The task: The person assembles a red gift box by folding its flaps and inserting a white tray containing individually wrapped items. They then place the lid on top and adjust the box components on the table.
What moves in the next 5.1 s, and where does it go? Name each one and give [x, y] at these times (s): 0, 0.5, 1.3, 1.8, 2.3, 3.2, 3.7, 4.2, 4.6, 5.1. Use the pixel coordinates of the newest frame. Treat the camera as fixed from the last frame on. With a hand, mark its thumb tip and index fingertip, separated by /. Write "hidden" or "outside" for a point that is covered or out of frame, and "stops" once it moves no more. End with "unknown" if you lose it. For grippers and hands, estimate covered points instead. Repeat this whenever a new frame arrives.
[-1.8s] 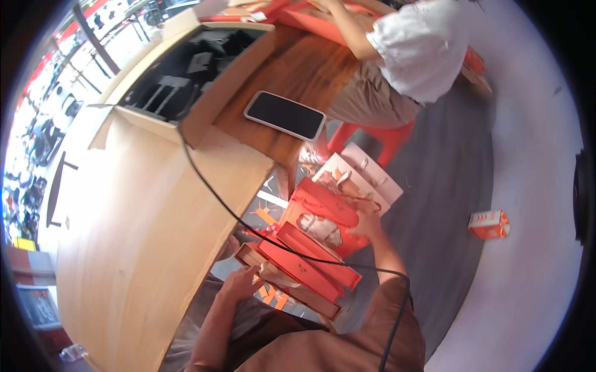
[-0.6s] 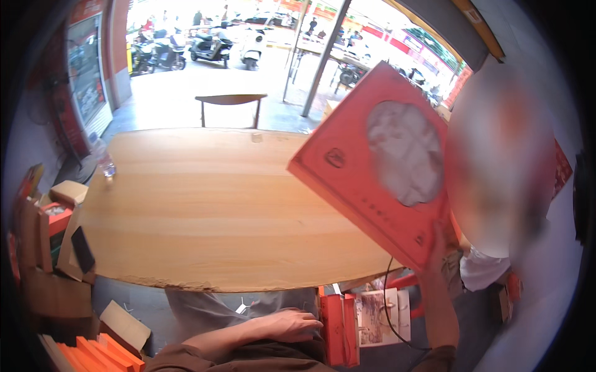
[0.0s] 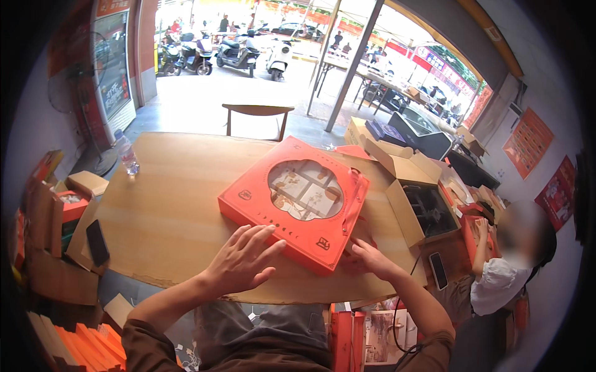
red gift box sleeve with window and ribbon handles: [298, 198] [299, 197] [269, 175] stops
red tray of small white boxes: [304, 191] [306, 190] [269, 169] stops
left hand: [273, 271]/[283, 243] [312, 293]/[336, 274] [218, 219]/[221, 214] [208, 196]/[201, 182] [203, 197]/[198, 184] [200, 199]/[198, 180] [202, 197]/[203, 178] stops
right hand: [353, 246]/[348, 245] [376, 370]/[376, 363] [325, 185]/[323, 178] [326, 180]/[325, 173] stops

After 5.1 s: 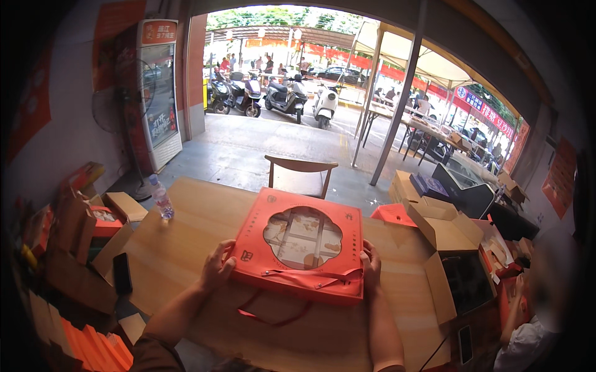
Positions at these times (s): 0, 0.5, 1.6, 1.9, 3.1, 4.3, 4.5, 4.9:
red gift box sleeve with window and ribbon handles: [301, 243] [302, 242] [302, 242] [301, 243] [301, 278] [295, 276] [295, 275] [300, 267]
red tray of small white boxes: [303, 238] [303, 238] [303, 237] [302, 238] [303, 274] [295, 276] [295, 275] [299, 267]
left hand: [232, 258]/[233, 241] [245, 275]/[237, 244] [243, 274]/[237, 244] [242, 270]/[234, 244] [225, 254]/[224, 237] [229, 257]/[235, 254] [229, 256]/[230, 246] [231, 257]/[231, 242]
right hand: [362, 253]/[362, 241] [363, 252]/[361, 241] [365, 251]/[362, 240] [361, 252]/[362, 242] [321, 294]/[330, 272] [347, 277]/[345, 259] [349, 271]/[350, 247] [361, 259]/[354, 239]

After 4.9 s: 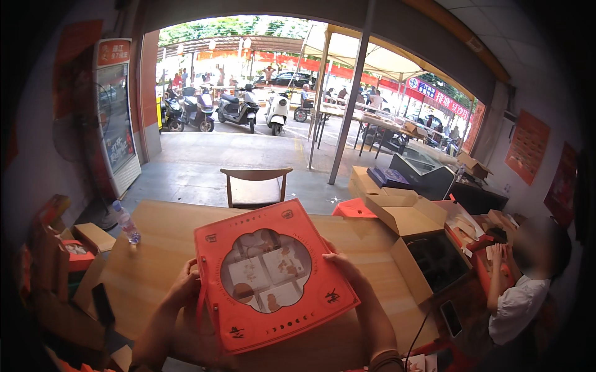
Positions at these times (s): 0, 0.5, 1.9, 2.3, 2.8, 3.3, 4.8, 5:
red gift box sleeve with window and ribbon handles: [267, 272] [266, 272] [251, 280] [258, 292] [254, 319] [259, 321] [273, 319] [273, 319]
red tray of small white boxes: [266, 272] [265, 271] [249, 280] [257, 292] [252, 321] [257, 324] [273, 319] [273, 319]
left hand: [201, 272]/[199, 258] [196, 268]/[196, 255] [198, 276]/[202, 271] [196, 273]/[200, 268] [193, 275]/[196, 267] [191, 272]/[193, 262] [202, 268]/[201, 271] [201, 271]/[202, 270]
right hand: [324, 255]/[315, 237] [322, 256]/[316, 239] [310, 262]/[296, 265] [323, 251]/[301, 253] [319, 261]/[306, 262] [317, 265]/[305, 266] [322, 264]/[318, 248] [321, 260]/[316, 246]

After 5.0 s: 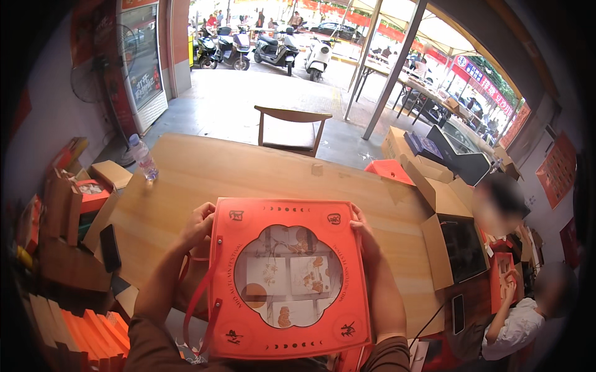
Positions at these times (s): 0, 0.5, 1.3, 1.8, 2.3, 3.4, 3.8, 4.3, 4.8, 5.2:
red gift box sleeve with window and ribbon handles: [288, 276] [297, 267] [304, 251] [306, 245] [299, 237] [278, 220] [281, 219] [310, 212] [324, 212] [334, 207]
red tray of small white boxes: [288, 276] [297, 267] [303, 251] [305, 245] [299, 237] [278, 220] [278, 219] [267, 209] [234, 207] [234, 206]
left hand: [218, 214]/[219, 213] [216, 229]/[218, 211] [228, 245]/[235, 214] [231, 243]/[235, 211] [227, 237]/[232, 209] [217, 207]/[215, 188] [217, 214]/[212, 185] [198, 205]/[198, 178] [189, 198]/[188, 178] [177, 192]/[180, 176]
right hand: [352, 221]/[348, 203] [363, 214]/[358, 199] [374, 210]/[367, 198] [374, 210]/[365, 198] [366, 217]/[360, 199] [346, 218]/[335, 210] [350, 217]/[334, 217] [375, 212]/[358, 211] [389, 209]/[374, 208] [398, 205]/[385, 208]

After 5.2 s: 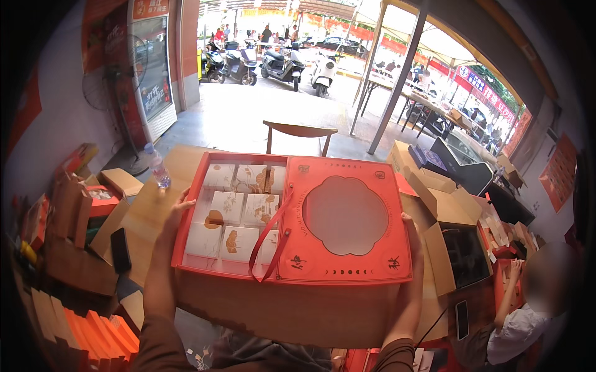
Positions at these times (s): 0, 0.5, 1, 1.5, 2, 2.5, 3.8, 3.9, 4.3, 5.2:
red gift box sleeve with window and ribbon handles: [345, 217] [345, 212] [354, 211] [350, 207] [352, 210] [368, 210] [468, 211] [470, 219] [480, 201] [395, 158]
red tray of small white boxes: [250, 215] [253, 211] [255, 214] [253, 211] [252, 212] [266, 211] [251, 206] [252, 206] [253, 207] [235, 185]
left hand: [194, 201]/[196, 186] [191, 200]/[194, 188] [186, 204]/[194, 195] [197, 203]/[205, 197] [186, 210]/[197, 206] [198, 204]/[212, 205] [190, 202]/[200, 199] [190, 202]/[199, 199] [191, 199]/[199, 195] [316, 278]/[337, 240]
right hand: [404, 213]/[392, 217] [399, 227]/[397, 206] [413, 220]/[412, 201] [414, 218]/[412, 201] [416, 222]/[415, 203] [425, 223]/[422, 206] [475, 243]/[485, 244] [477, 246]/[486, 250] [476, 237]/[484, 239] [412, 205]/[425, 198]

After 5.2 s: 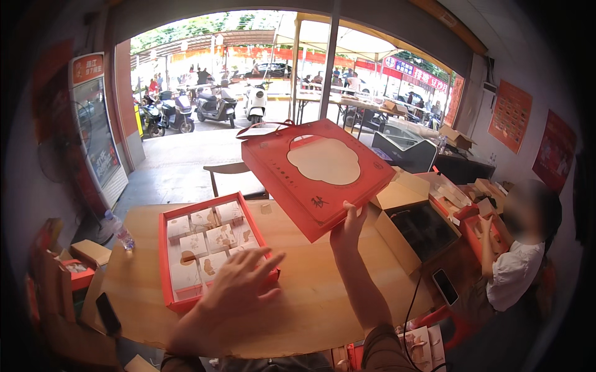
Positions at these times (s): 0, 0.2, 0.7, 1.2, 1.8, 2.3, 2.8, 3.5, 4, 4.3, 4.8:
red gift box sleeve with window and ribbon handles: [319, 169] [319, 176] [318, 188] [299, 186] [292, 221] [297, 217] [295, 215] [283, 213] [272, 213] stops
left hand: [277, 290]/[281, 253] [289, 285]/[301, 263] [268, 262]/[273, 237] [293, 257]/[309, 253] [250, 269]/[237, 259] [247, 256]/[222, 228] [250, 257]/[234, 233] [240, 243]/[230, 228] [232, 242]/[223, 235] [231, 243]/[222, 242] [241, 240]/[244, 224]
right hand: [345, 204]/[360, 193] [344, 205]/[361, 196] [335, 212]/[359, 203] [323, 225]/[346, 211] [389, 198]/[385, 187] [395, 205]/[390, 188] [313, 239]/[332, 226] [318, 233]/[315, 232] [304, 248]/[300, 246] [301, 254]/[296, 251] [298, 257]/[291, 253]

